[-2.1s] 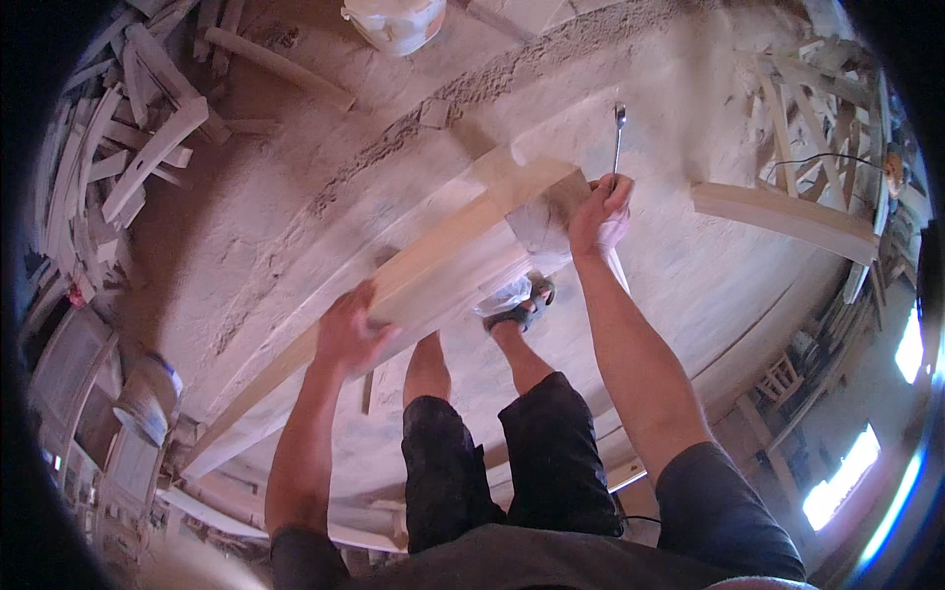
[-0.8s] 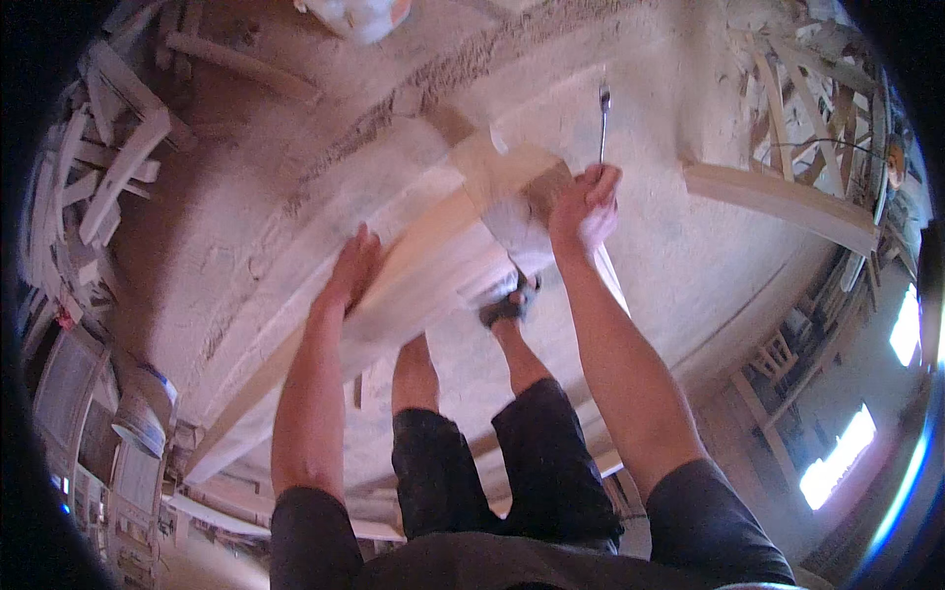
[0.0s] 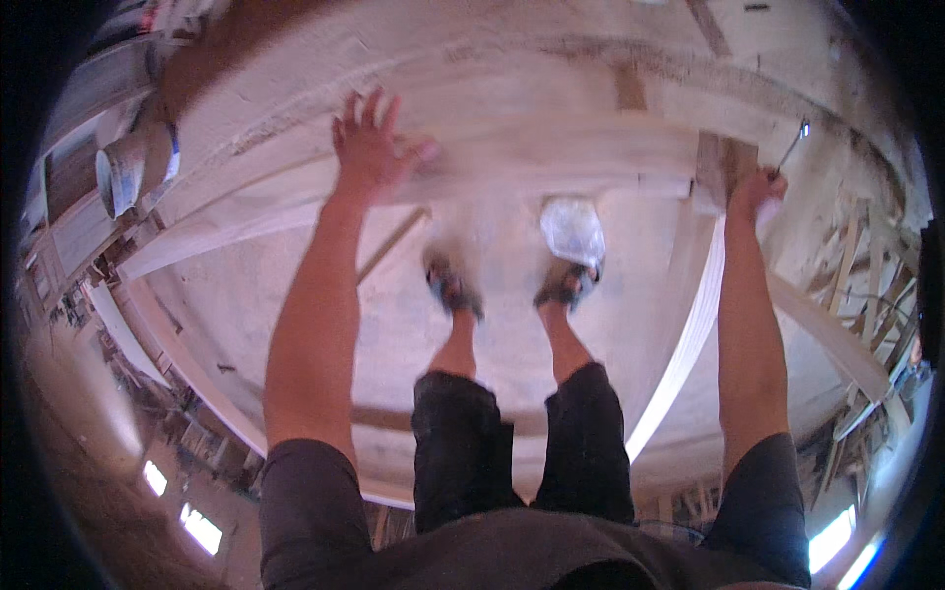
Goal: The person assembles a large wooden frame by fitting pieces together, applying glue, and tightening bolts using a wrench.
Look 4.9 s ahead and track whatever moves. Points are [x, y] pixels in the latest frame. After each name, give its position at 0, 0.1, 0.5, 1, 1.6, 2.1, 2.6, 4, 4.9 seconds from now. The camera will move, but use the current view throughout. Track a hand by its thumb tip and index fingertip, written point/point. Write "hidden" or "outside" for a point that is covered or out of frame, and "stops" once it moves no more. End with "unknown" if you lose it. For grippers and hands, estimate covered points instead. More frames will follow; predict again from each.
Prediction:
metal ratchet wrench: [787, 155] [793, 174] [462, 350] [422, 369] [432, 387] [366, 476] [411, 505] [643, 542] [587, 541]
clear plastic bag of hardware: [573, 232] [573, 232] [573, 232] [573, 232] [530, 281] [409, 423] [440, 396] [389, 486] [521, 535]
left hand: [430, 147]/[395, 98] [436, 145]/[397, 95] [514, 332]/[507, 310] [435, 359]/[442, 354] [471, 359]/[471, 347] [451, 403]/[448, 392] [469, 462]/[474, 454] [660, 527]/[659, 522] [587, 529]/[587, 521]
right hand: [762, 165]/[764, 170] [765, 183]/[762, 184] [515, 344]/[516, 344] [578, 250]/[611, 243] [548, 298]/[554, 285] [463, 412]/[476, 402] [484, 384]/[484, 373] [360, 472]/[361, 461] [499, 503]/[496, 498]

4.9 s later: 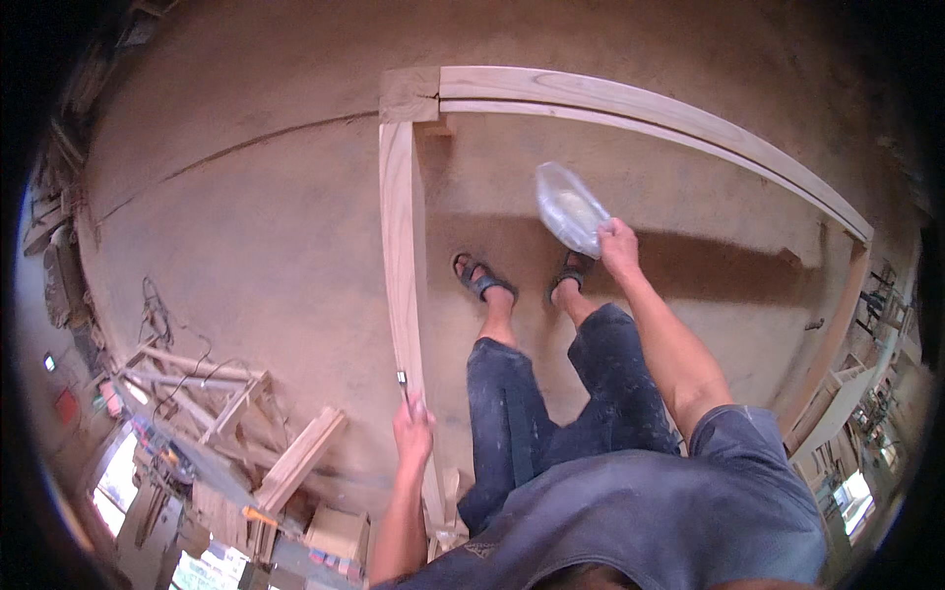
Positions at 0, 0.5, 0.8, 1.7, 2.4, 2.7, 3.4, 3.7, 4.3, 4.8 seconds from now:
metal ratchet wrench: [406, 397] [464, 181] [462, 169] [462, 190] stops
clear plastic bag of hardware: [571, 209] [498, 164] [480, 162] [524, 172] [503, 180] stops
left hand: [418, 400]/[424, 401] [483, 198]/[482, 194] [474, 176]/[480, 178] [472, 176]/[462, 173] [473, 127]/[472, 123] [483, 124]/[484, 121] [481, 116]/[485, 108] [485, 115]/[489, 125] [477, 112]/[484, 109] [467, 116]/[472, 102]
right hand: [600, 227]/[602, 228] [533, 160]/[541, 163] [516, 179]/[507, 174] [517, 177]/[516, 176] [522, 175]/[522, 172] [500, 128]/[496, 127] [482, 100]/[484, 95] [479, 107]/[479, 103] [488, 102]/[486, 93] [481, 105]/[478, 100]

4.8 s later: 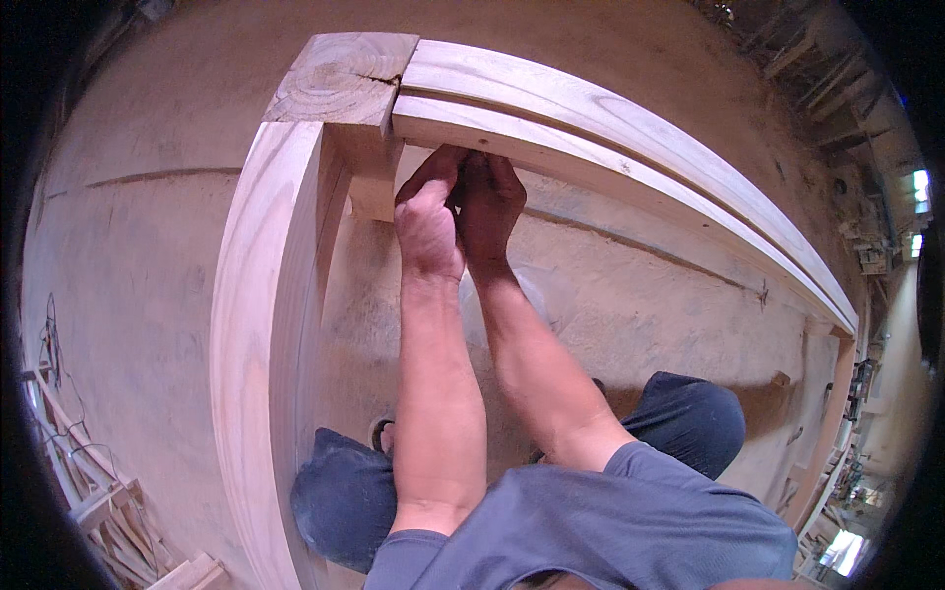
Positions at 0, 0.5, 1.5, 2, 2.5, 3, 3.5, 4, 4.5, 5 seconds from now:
clear plastic bag of hardware: [524, 299] [524, 299] [524, 299] [524, 299] [524, 299] [524, 299] [524, 299] [524, 299] [500, 305] [500, 301]
left hand: [447, 159]/[460, 138] [461, 171]/[473, 145] [463, 170]/[473, 136] [467, 167]/[472, 136] [469, 170]/[475, 142] [410, 186]/[416, 162] [406, 191]/[404, 178] [379, 247]/[389, 244] [433, 335]/[419, 341] [425, 296]/[417, 289]
right hand: [470, 156]/[465, 145] [454, 168]/[465, 142] [447, 183]/[467, 142] [438, 188]/[473, 136] [448, 189]/[470, 153] [479, 177]/[483, 149] [451, 188]/[454, 144] [492, 297]/[488, 304] [499, 310]/[500, 307] [475, 302]/[472, 294]

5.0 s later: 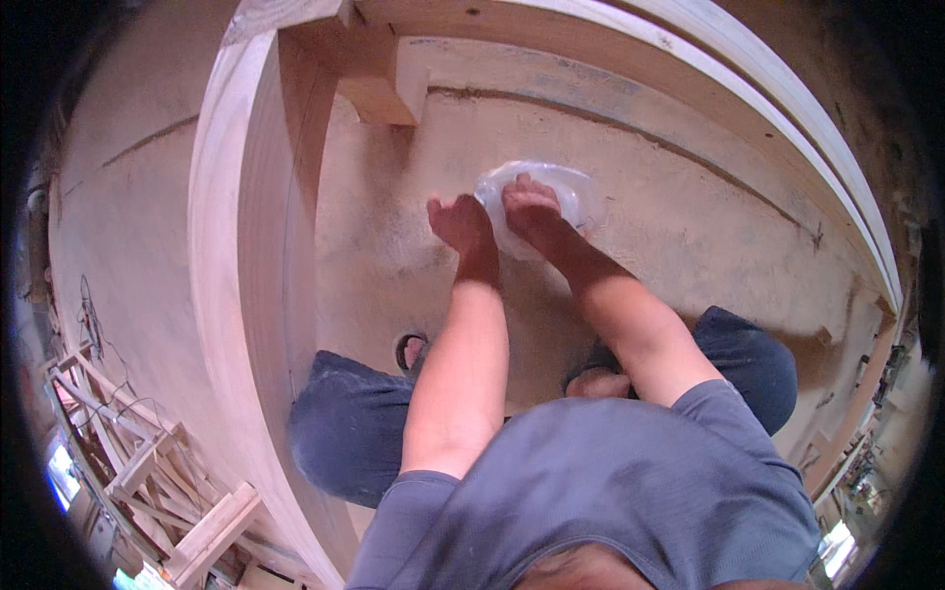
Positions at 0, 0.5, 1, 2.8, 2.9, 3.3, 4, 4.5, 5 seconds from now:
clear plastic bag of hardware: [534, 204] [550, 190] [543, 198] [539, 210] stops
left hand: [455, 199]/[447, 192] [470, 165]/[462, 160] [461, 181]/[460, 182] [513, 83]/[513, 76] [511, 75]/[510, 68] [501, 35]/[492, 29] [470, 41]/[470, 44] [455, 52]/[462, 29] [445, 53]/[455, 58]
right hand: [511, 206]/[508, 197] [509, 204]/[508, 203] [524, 208]/[524, 200] [535, 77]/[544, 61] [534, 61]/[542, 43] [525, 45]/[524, 27] [492, 98]/[490, 16] [458, 120]/[452, 112] [435, 107]/[464, 25]

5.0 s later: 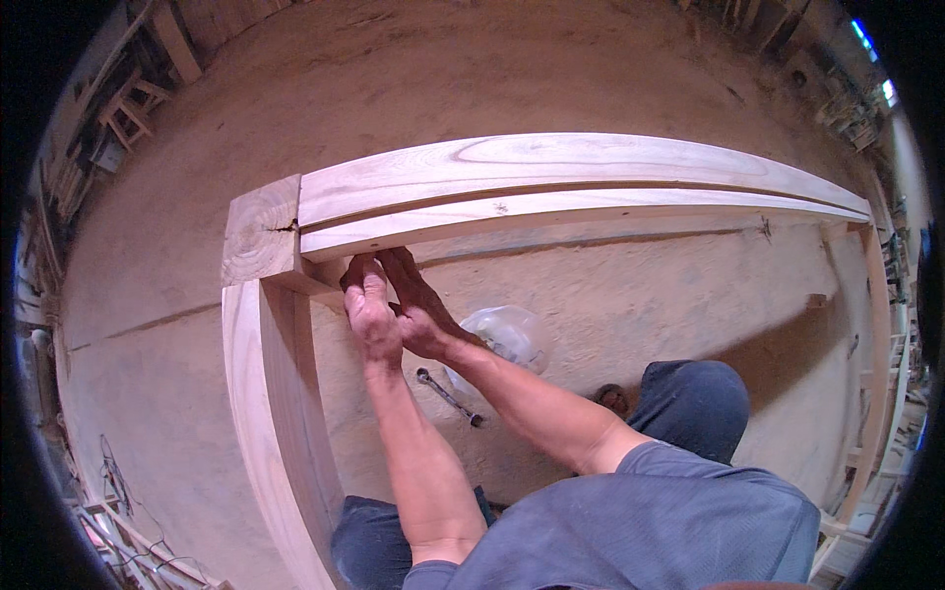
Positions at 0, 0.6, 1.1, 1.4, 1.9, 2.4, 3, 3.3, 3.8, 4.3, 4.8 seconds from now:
left hand: [368, 267]/[379, 263] [376, 276]/[378, 256] [373, 270]/[376, 248] [366, 270]/[375, 246] [366, 261]/[369, 264] [347, 262]/[359, 236] [339, 270]/[346, 239] [351, 264]/[357, 237] [360, 262]/[360, 237] stops
right hand: [375, 311]/[373, 243] [362, 312]/[377, 241] [366, 307]/[373, 240] [371, 299]/[372, 240] [396, 301]/[376, 244] [394, 290]/[371, 256] stops

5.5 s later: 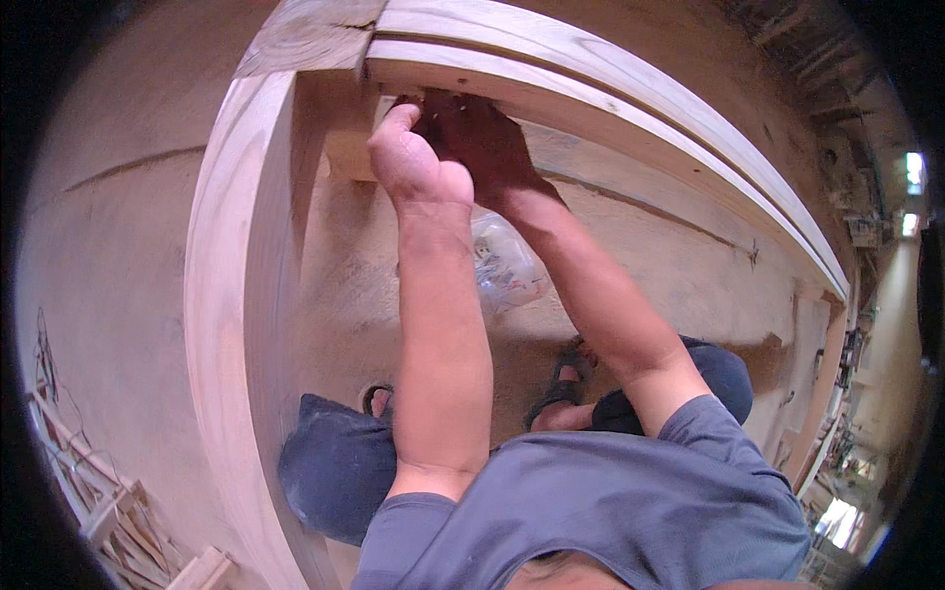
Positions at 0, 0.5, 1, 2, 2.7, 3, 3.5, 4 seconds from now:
left hand: [411, 99]/[420, 81] [379, 114]/[399, 97] [398, 99]/[412, 90] [459, 120]/[440, 111] [372, 271]/[381, 261] [368, 268]/[376, 260] [364, 267]/[364, 266] [372, 243]/[380, 237]
right hand: [424, 136]/[430, 97] [430, 155]/[429, 115] [445, 151]/[428, 108] [508, 144]/[494, 132] [447, 191]/[438, 184] [396, 200]/[392, 191] [396, 208]/[389, 198] [398, 210]/[395, 203]

